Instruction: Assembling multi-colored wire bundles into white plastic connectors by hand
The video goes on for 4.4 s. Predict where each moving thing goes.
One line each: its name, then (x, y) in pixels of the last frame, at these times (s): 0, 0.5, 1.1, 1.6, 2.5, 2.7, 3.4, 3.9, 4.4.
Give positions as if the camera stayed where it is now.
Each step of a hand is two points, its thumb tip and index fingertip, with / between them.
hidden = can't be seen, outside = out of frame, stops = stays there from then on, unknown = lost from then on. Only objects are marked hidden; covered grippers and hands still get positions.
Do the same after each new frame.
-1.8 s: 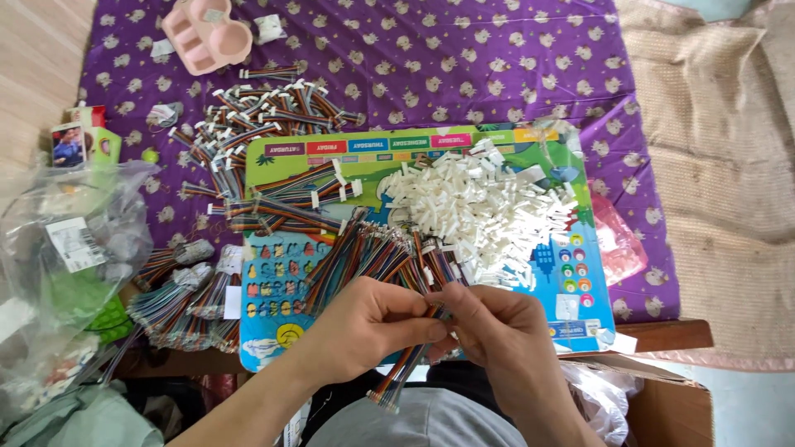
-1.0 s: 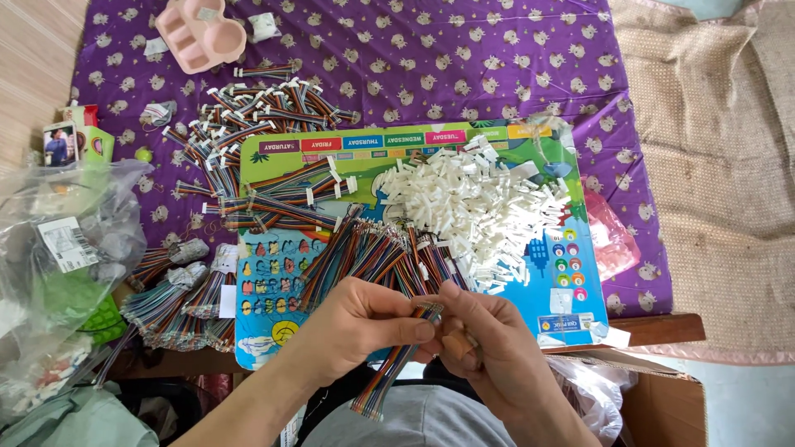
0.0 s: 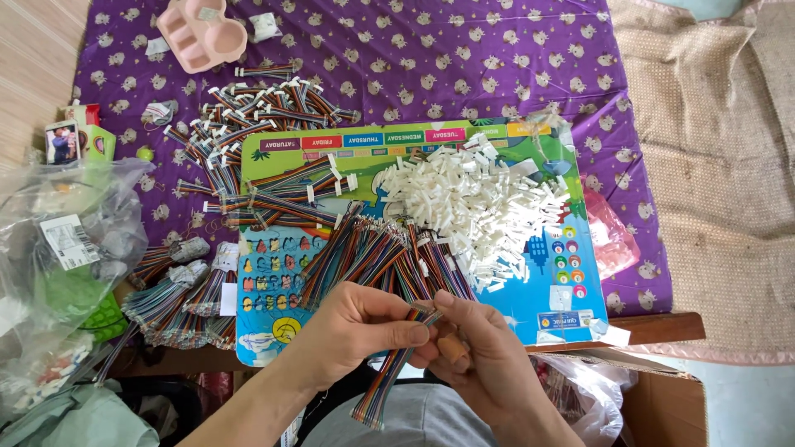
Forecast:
multi-colored ribbon wire: (391, 370) (386, 354) (378, 354) (354, 363) (354, 357) stops
white plastic connector: hidden hidden (443, 321) (431, 334) (433, 350) (431, 350) (429, 351) (429, 357) (426, 357)
handful of white connectors: hidden hidden (463, 358) (473, 368) (482, 378) (479, 377) (478, 369) (476, 368) (469, 355)
left hand: (429, 332)/(433, 339) (428, 314)/(436, 326) (426, 348)/(436, 356) (415, 357)/(411, 371) (414, 364)/(400, 377) (411, 366)/(391, 377) stops
right hand: (441, 296)/(456, 353) (442, 281)/(413, 297) (435, 331)/(427, 307) (435, 346)/(424, 334) (436, 360)/(425, 343) (437, 356)/(428, 344) (432, 357)/(429, 349) (433, 362)/(426, 349) (423, 363)/(423, 358)

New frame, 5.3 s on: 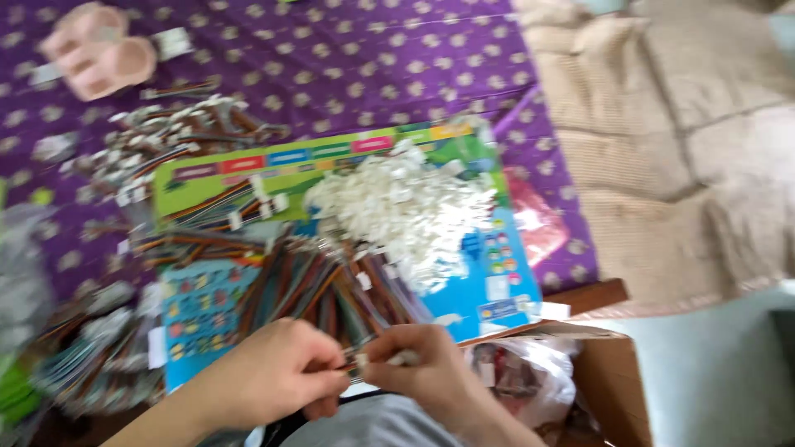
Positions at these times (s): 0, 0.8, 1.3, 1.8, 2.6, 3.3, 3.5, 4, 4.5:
multi-colored ribbon wire: (292, 379) (225, 380) (295, 341) (291, 357) (297, 321) (298, 320) (293, 317) (295, 314) (289, 309)
white plastic connector: (361, 361) (293, 355) (378, 310) (377, 325) (375, 307) (376, 296) stops
handful of white connectors: (402, 359) (418, 332) (427, 315) (427, 325) (422, 314) (422, 340) (420, 340) (427, 338) (426, 336)
left hand: (346, 382)/(327, 406) (283, 368)/(281, 396) (353, 308)/(355, 339) (346, 321)/(330, 343) (366, 321)/(344, 345) (363, 329)/(364, 302) (359, 339)/(359, 331) (357, 310)/(348, 317) (363, 312)/(368, 299)
right hand: (362, 371)/(363, 364) (291, 361)/(291, 357) (380, 322)/(377, 317) (378, 334)/(377, 330) (381, 319)/(383, 309) (383, 300)/(382, 298) (384, 297)/(387, 294) (390, 296)/(392, 292) (385, 299)/(386, 296)

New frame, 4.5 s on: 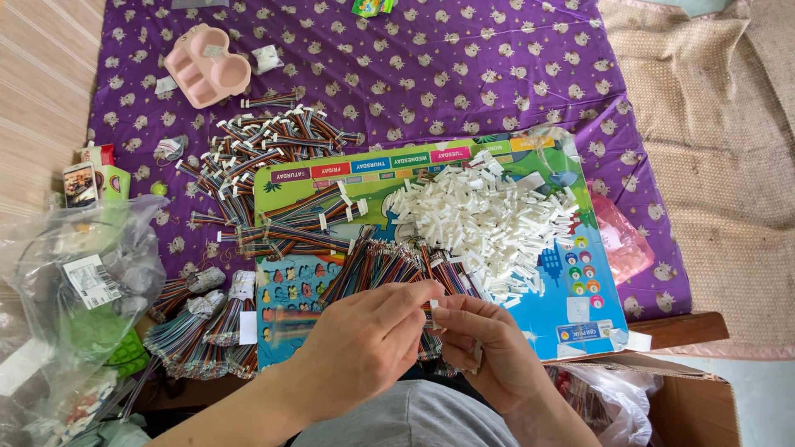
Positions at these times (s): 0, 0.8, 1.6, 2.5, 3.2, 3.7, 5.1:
multi-colored ribbon wire: (352, 322) (296, 215) stops
white plastic connector: (435, 308) (335, 209) stops
multi-colored ribbon wire: hidden hidden (450, 317) (359, 261) (391, 225) (449, 259) (393, 356)
handful of white connectors: (477, 354) hidden hidden hidden hidden hidden (506, 329)
left hand: (421, 328)/(426, 315) (392, 336)/(361, 324) (404, 279)/(413, 295) (368, 276)/(357, 275) (383, 232)/(387, 214) (434, 321)/(458, 311) (449, 314)/(445, 340)
right hand: (435, 314)/(436, 312) (447, 328)/(458, 352) (469, 343)/(472, 377) (453, 339)/(473, 356) (484, 309)/(479, 316) (425, 323)/(442, 361) (457, 312)/(453, 299)

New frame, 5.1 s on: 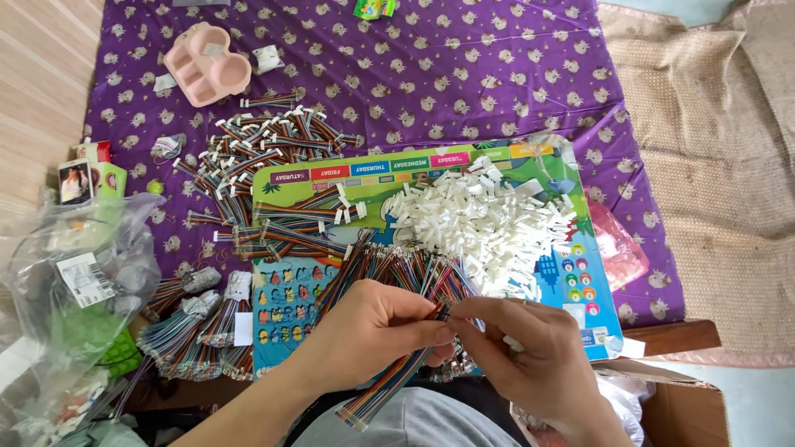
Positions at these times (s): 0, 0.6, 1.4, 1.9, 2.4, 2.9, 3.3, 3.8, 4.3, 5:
multi-colored ribbon wire: (397, 370) (397, 388) (392, 433) (383, 410) (328, 423) (383, 415) (382, 425) (378, 437) (384, 433) (382, 414)
handful of white connectors: (512, 344) (509, 360) (509, 356) (465, 358) (419, 360) (450, 371) (472, 378) (496, 387) hidden hidden
left hand: (455, 329)/(450, 354) (460, 345)/(453, 372) (466, 428)/(453, 439) (433, 395)/(424, 415) (366, 404)/(364, 429) (442, 399)/(429, 422) (449, 400)/(443, 418) (453, 409)/(448, 427) (451, 412)/(450, 418) (449, 382)/(438, 410)
right hand: (462, 326)/(458, 313) (461, 339)/(459, 328) (466, 365)/(469, 372) (430, 363)/(414, 364) (361, 375)/(347, 380) (438, 354)/(428, 366) (451, 355)/(431, 361) (445, 377)/(439, 373) (461, 366)/(440, 367) (454, 342)/(434, 344)

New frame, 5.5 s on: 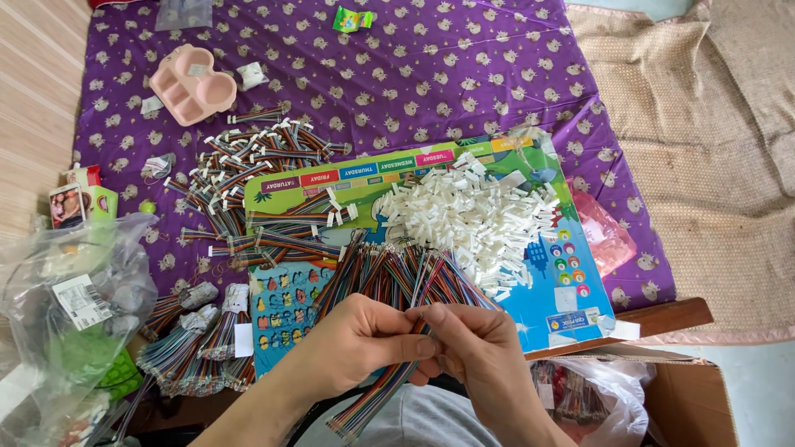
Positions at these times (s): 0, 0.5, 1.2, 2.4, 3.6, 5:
multi-colored ribbon wire: (383, 382) (378, 381) (369, 397) (356, 348) (354, 359) (352, 353)
white plastic connector: hidden hidden hidden (435, 320) (427, 346) (425, 355)
left hand: (434, 347)/(421, 367) (430, 344)/(419, 363) (431, 353)/(435, 368) (409, 339)/(414, 349) (413, 358)/(410, 373) (412, 366)/(410, 375)
right hand: (431, 309)/(406, 318) (443, 313)/(408, 317) (434, 318)/(411, 317) (441, 323)/(434, 305) (432, 357)/(428, 348) (429, 359)/(429, 354)

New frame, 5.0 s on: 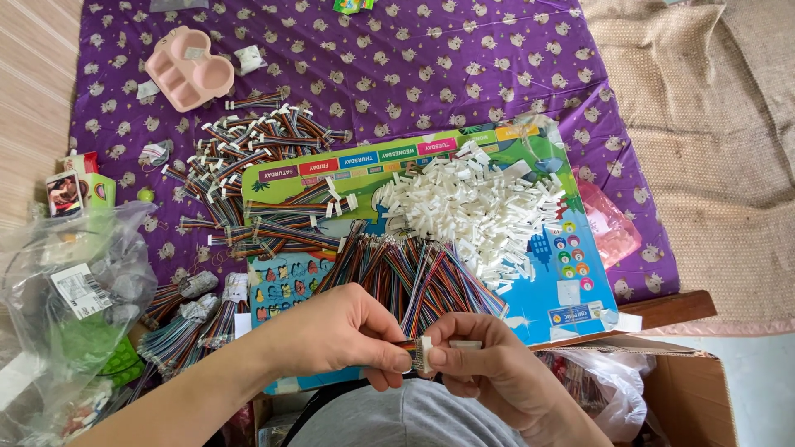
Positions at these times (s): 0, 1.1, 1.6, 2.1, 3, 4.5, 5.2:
multi-colored ribbon wire: (350, 350) (343, 343) (345, 341) (339, 328) (284, 231) hidden hidden
white plastic connector: (425, 353) (417, 339) (416, 330) (425, 323) (331, 216) hidden hidden
multi-colored ribbon wire: hidden hidden hidden (471, 280) (471, 280) (451, 253) (422, 303)
left hand: (412, 365)/(410, 374) (403, 348)/(383, 375) (404, 343)/(366, 351) (404, 338)/(404, 328) (321, 230)/(314, 233) (459, 317)/(474, 321) (425, 243)/(442, 260)
right hand: (429, 357)/(429, 351) (409, 350)/(414, 344) (413, 337)/(415, 331) (423, 329)/(423, 326) (497, 313)/(507, 300) (449, 324)/(432, 330) (422, 374)/(419, 397)

